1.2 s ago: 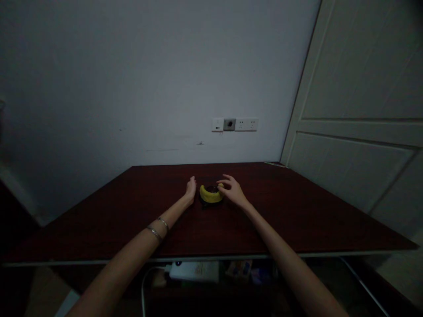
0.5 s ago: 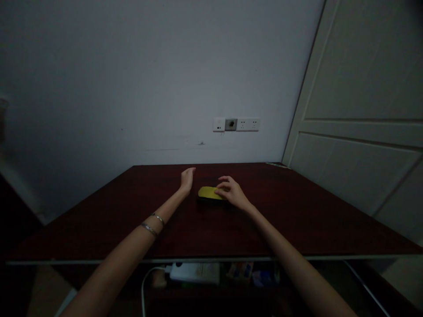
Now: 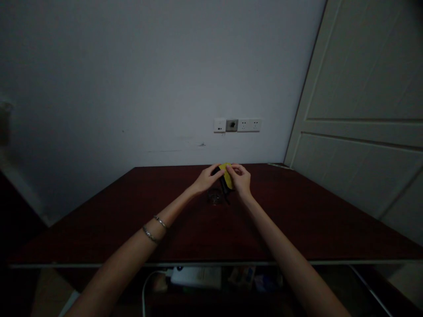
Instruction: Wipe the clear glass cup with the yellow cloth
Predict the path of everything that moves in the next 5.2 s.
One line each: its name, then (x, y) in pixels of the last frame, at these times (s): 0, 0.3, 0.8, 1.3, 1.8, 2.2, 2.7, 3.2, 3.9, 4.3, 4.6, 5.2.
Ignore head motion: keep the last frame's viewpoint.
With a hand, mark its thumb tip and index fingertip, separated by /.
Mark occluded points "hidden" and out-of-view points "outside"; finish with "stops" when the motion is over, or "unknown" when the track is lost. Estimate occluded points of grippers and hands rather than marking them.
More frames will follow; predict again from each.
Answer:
yellow cloth with dark backing: (225, 178) (226, 178) (224, 175) (233, 177) (223, 182) (217, 186) (217, 189) (217, 190) (228, 179) (228, 183) (229, 184) (217, 184)
clear glass cup: (214, 197) (214, 197) (214, 197) (215, 193) (215, 194) (213, 193) (213, 195) (213, 190) (213, 181) (214, 183) (211, 184) (212, 189)
left hand: (223, 172)/(224, 165) (228, 178)/(227, 172) (224, 174)/(222, 174) (217, 197)/(210, 181) (219, 203)/(213, 187) (219, 203)/(214, 191) (219, 203)/(215, 191) unknown
right hand: (228, 167)/(229, 168) (230, 165)/(230, 167) (222, 183)/(224, 173) (232, 182)/(233, 171) (230, 186)/(221, 176) (225, 188)/(214, 181) (224, 190)/(212, 187) (223, 192)/(213, 187) (229, 184)/(226, 171) (228, 186)/(227, 175) (229, 186)/(228, 178) (225, 190)/(216, 184)

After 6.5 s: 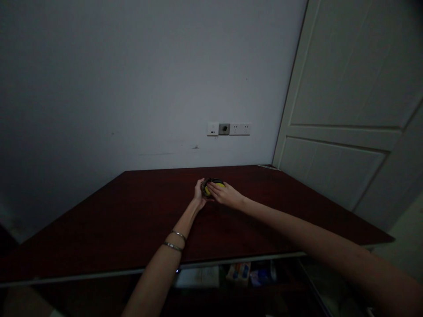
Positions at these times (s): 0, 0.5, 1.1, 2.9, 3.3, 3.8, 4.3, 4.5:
yellow cloth with dark backing: (213, 188) (209, 191) (225, 178) (209, 184) (206, 189) (213, 185) (204, 186) (205, 189)
left hand: (204, 179)/(211, 184) (203, 178)/(208, 182) (204, 179)/(214, 185) (199, 177)/(205, 180) (200, 178)/(206, 180) (196, 177)/(203, 178) (197, 178)/(204, 179) (199, 179)/(205, 181)
right hand: (216, 196)/(207, 192) (210, 197)/(208, 197) (229, 179)/(227, 177) (210, 192)/(201, 189) (207, 194)/(205, 193) (216, 187)/(210, 183) (208, 199)/(202, 184) (207, 202)/(201, 185)

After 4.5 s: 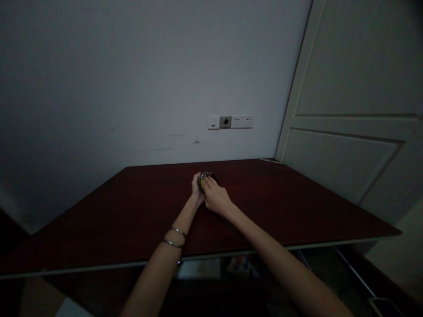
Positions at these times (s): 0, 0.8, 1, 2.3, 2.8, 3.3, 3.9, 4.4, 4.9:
yellow cloth with dark backing: (205, 183) (217, 184) (220, 169) (210, 180) (211, 175) (212, 170) (218, 179) (223, 171) (211, 176)
left hand: (199, 173)/(205, 175) (204, 175)/(212, 180) (204, 178)/(214, 182) (203, 174)/(212, 177) (199, 176)/(205, 176) (201, 176)/(208, 173) (201, 176)/(206, 174) (201, 176)/(209, 176) (207, 177)/(218, 181)
right hand: (207, 196)/(201, 179) (217, 184)/(212, 182) (223, 175)/(214, 168) (218, 189)/(210, 186) unknown

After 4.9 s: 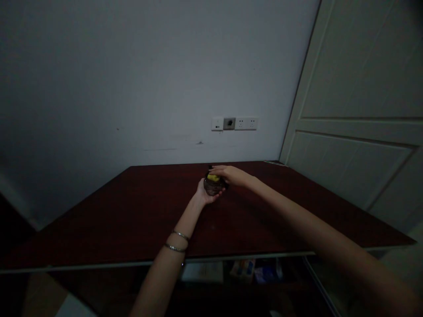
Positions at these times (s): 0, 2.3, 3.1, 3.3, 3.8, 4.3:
yellow cloth with dark backing: (214, 177) (200, 182) (222, 176) (216, 173) (214, 174) (214, 176)
left hand: (210, 178)/(221, 182) (201, 179)/(207, 178) unknown
right hand: (222, 178)/(209, 175) (204, 184)/(197, 178) (236, 182)/(219, 172) (227, 177)/(212, 169) (220, 178)/(210, 172) (221, 181)/(211, 173)

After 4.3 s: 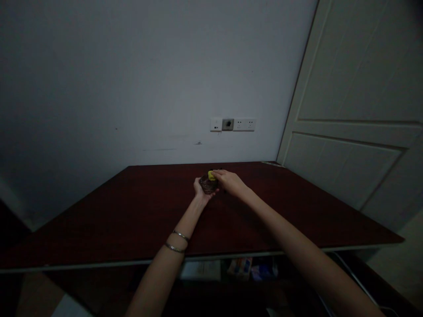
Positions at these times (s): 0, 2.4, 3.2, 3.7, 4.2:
yellow cloth with dark backing: (213, 176) (213, 180) (204, 183) (227, 172) (218, 180)
right hand: (219, 181)/(210, 174) (212, 185)/(208, 179) (200, 187)/(199, 181) (226, 166)/(225, 165) (216, 174)/(212, 176)

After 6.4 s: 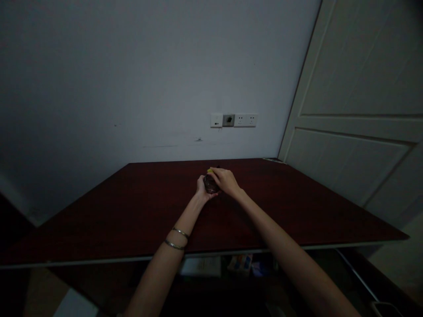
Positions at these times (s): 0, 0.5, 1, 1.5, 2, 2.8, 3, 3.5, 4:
yellow cloth with dark backing: (212, 173) (207, 175) (208, 181) (217, 181) (230, 178) (225, 182) (226, 184) (219, 180) (217, 177)
clear glass cup: (211, 184) (209, 185) (209, 184) (208, 183) (208, 180) (209, 179) (211, 177) (209, 176) (208, 175)
right hand: (210, 174)/(209, 172) (206, 178)/(203, 172) (208, 184)/(203, 181) (221, 186)/(215, 181) (236, 164)/(232, 171) (228, 171)/(226, 173) (227, 171)/(226, 173) (224, 173)/(221, 168) (215, 188)/(219, 167)

